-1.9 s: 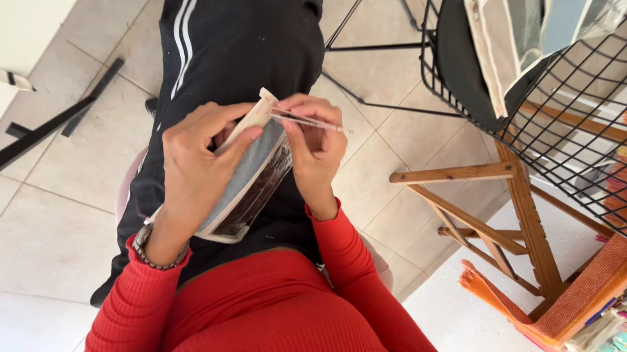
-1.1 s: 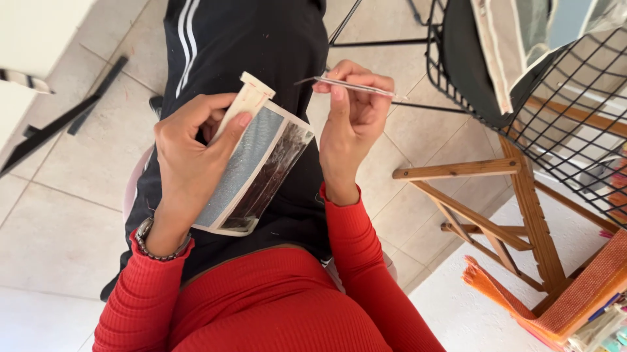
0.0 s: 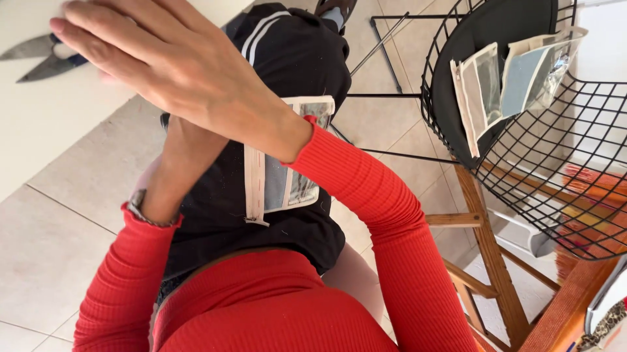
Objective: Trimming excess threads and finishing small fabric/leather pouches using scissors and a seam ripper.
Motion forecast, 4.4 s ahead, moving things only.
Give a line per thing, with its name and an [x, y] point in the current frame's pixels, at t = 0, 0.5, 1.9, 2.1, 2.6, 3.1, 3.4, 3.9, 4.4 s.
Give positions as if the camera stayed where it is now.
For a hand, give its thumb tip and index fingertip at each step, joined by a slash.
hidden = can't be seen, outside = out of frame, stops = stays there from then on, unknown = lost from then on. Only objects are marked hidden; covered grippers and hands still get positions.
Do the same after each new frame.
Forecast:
blue and clear zipper pouch with cream trim: [282, 176] [260, 122] [337, 167] [339, 153] [334, 145] [322, 132] [315, 134] [313, 187] [333, 177]
dark blue thread snips: [64, 54] [314, 109] [434, 214] [433, 223] [432, 237] [430, 244] [427, 243] [413, 211] [398, 206]
left hand: [242, 111]/[226, 119] [240, 96]/[233, 85] [282, 195]/[276, 176] [273, 199]/[279, 215] [251, 192]/[248, 211] [231, 177]/[219, 196] [213, 165]/[201, 197] [231, 181]/[222, 182] [327, 195]/[328, 173]
right hand: [107, 65]/[53, 19] [297, 118]/[295, 103] [409, 195]/[414, 194] [413, 197]/[417, 202] [414, 213]/[410, 218] [420, 223]/[410, 225] [416, 217]/[419, 223] [397, 188]/[388, 190] [378, 185]/[374, 193]

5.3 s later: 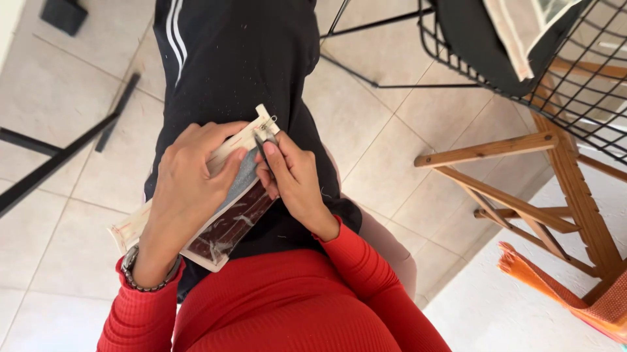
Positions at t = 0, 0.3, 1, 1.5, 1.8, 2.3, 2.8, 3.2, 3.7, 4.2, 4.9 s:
blue and clear zipper pouch with cream trim: [230, 196] [230, 188] [230, 187] [230, 190] [223, 192] [219, 195] [215, 196] [217, 195] [218, 195] [232, 180] [230, 186]
dark blue thread snips: [265, 149] [266, 138] [263, 130] [261, 129] [264, 148] [251, 149] [253, 144] [257, 143] [257, 144] [300, 120] [252, 147]
left hand: [242, 148]/[252, 125] [238, 145]/[249, 119] [240, 143]/[248, 121] [239, 145]/[245, 122] [240, 153]/[233, 130] [228, 158]/[225, 136] [217, 168]/[213, 148] [216, 169]/[212, 149] [217, 169]/[214, 148] [218, 170]/[212, 159] [221, 168]/[218, 144]
right hand: [268, 143]/[259, 161] [267, 138]/[261, 156] [265, 134]/[264, 154] [257, 133]/[263, 153] [251, 150]/[260, 162] [241, 153]/[260, 167] [241, 147]/[259, 160] [245, 146]/[262, 161] [245, 147]/[262, 162] [286, 117]/[285, 132] [243, 155]/[252, 172]

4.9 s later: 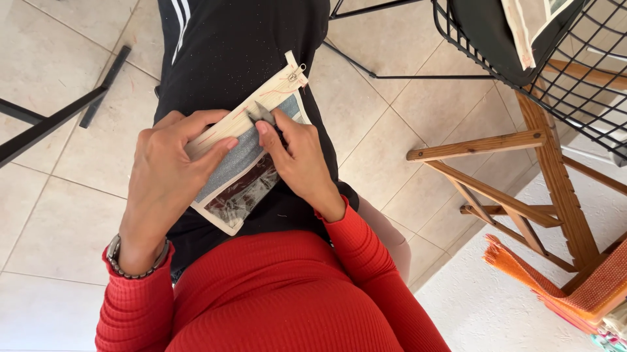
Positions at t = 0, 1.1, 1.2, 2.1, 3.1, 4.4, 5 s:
blue and clear zipper pouch with cream trim: [240, 158] [248, 153] [252, 150] [237, 160] [233, 150] [247, 135] [259, 134]
dark blue thread snips: [266, 119] [295, 103] [290, 107] [249, 141] [245, 120] [239, 139] [219, 158]
left hand: [232, 139]/[230, 114] [244, 139]/[237, 121] [242, 139]/[236, 122] [226, 148]/[221, 132] [205, 152]/[196, 145] [194, 163]/[191, 155] [190, 167]/[199, 163]
right hand: [258, 126]/[263, 145] [292, 106]/[283, 112] [324, 95]/[310, 100] [234, 144]/[264, 160] [241, 130]/[255, 148] [228, 150]/[240, 170] [205, 166]/[227, 174]

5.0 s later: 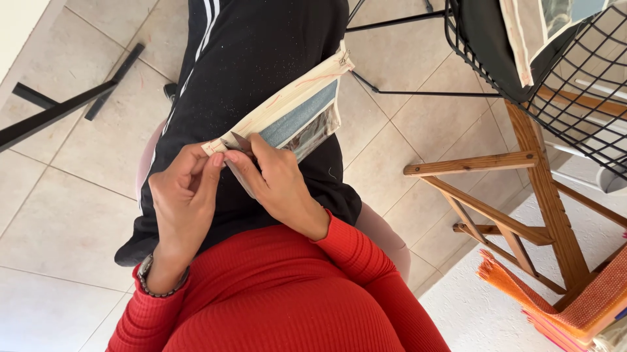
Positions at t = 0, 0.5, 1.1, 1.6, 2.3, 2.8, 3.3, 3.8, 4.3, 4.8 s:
blue and clear zipper pouch with cream trim: [284, 127] [276, 137] [299, 145] [289, 135] [295, 136] [299, 137] [300, 141] [282, 143] [275, 144] [270, 144]
dark blue thread snips: [244, 148] [308, 105] outside [265, 157] [233, 141] [233, 142] [253, 156] [295, 125] [308, 133] [294, 135]
left hand: [217, 153]/[226, 151] [215, 150]/[225, 150] [224, 144]/[225, 146] [221, 123]/[218, 126] [227, 108]/[226, 117] unknown
right hand: [232, 153]/[250, 164] [287, 115]/[291, 127] [12, 62]/outside [242, 167]/[254, 155] [227, 150]/[238, 144] [223, 156]/[241, 147] [241, 163]/[247, 158] [291, 129]/[291, 130] [282, 124]/[290, 114] [291, 103]/[271, 109]

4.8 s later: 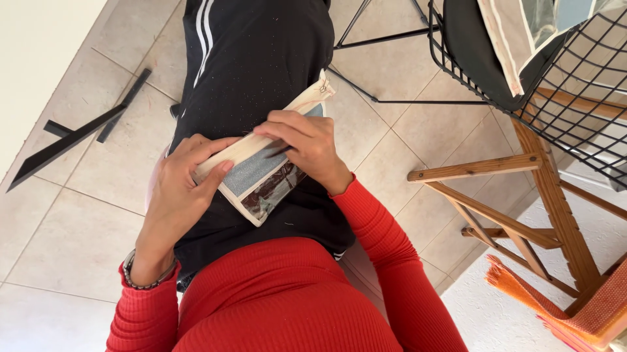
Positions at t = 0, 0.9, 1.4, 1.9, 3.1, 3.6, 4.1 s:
blue and clear zipper pouch with cream trim: [260, 159] [265, 161] [274, 182] [267, 170] stops
dark blue thread snips: [282, 150] [308, 121] hidden hidden [286, 133] hidden hidden
left hand: [232, 160]/[240, 141] [233, 158]/[241, 142] [234, 184]/[241, 162] [225, 173]/[234, 154] [230, 167]/[236, 157] [216, 172]/[221, 156] [226, 177]/[219, 160]
right hand: [279, 121]/[259, 127] [321, 119]/[301, 108] unknown

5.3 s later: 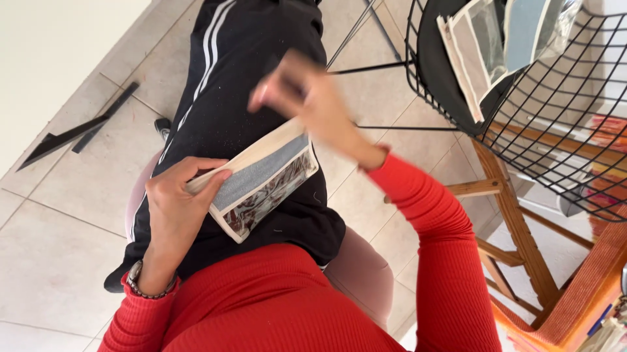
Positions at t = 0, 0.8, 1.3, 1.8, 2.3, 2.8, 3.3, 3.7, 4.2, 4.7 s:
blue and clear zipper pouch with cream trim: [261, 180] [258, 182] [255, 180] [255, 176] [229, 128] [247, 105] [292, 133] [294, 151] [242, 170] [260, 167]
pink metal tweezers: outside outside [217, 82] [271, 144] [306, 182] [312, 178] [304, 215] [356, 191] [327, 112] [342, 110]
left hand: [228, 171]/[225, 167] [225, 179]/[216, 163] [220, 171]/[214, 161] [219, 172]/[218, 170] [243, 198]/[246, 206] [233, 163]/[235, 151] [254, 202]/[253, 179] [254, 204]/[253, 180] [210, 172]/[201, 152] [273, 123]/[268, 115]
right hand: [261, 88]/[259, 93] [108, 38]/[84, 7] [49, 5]/[44, 16] unknown

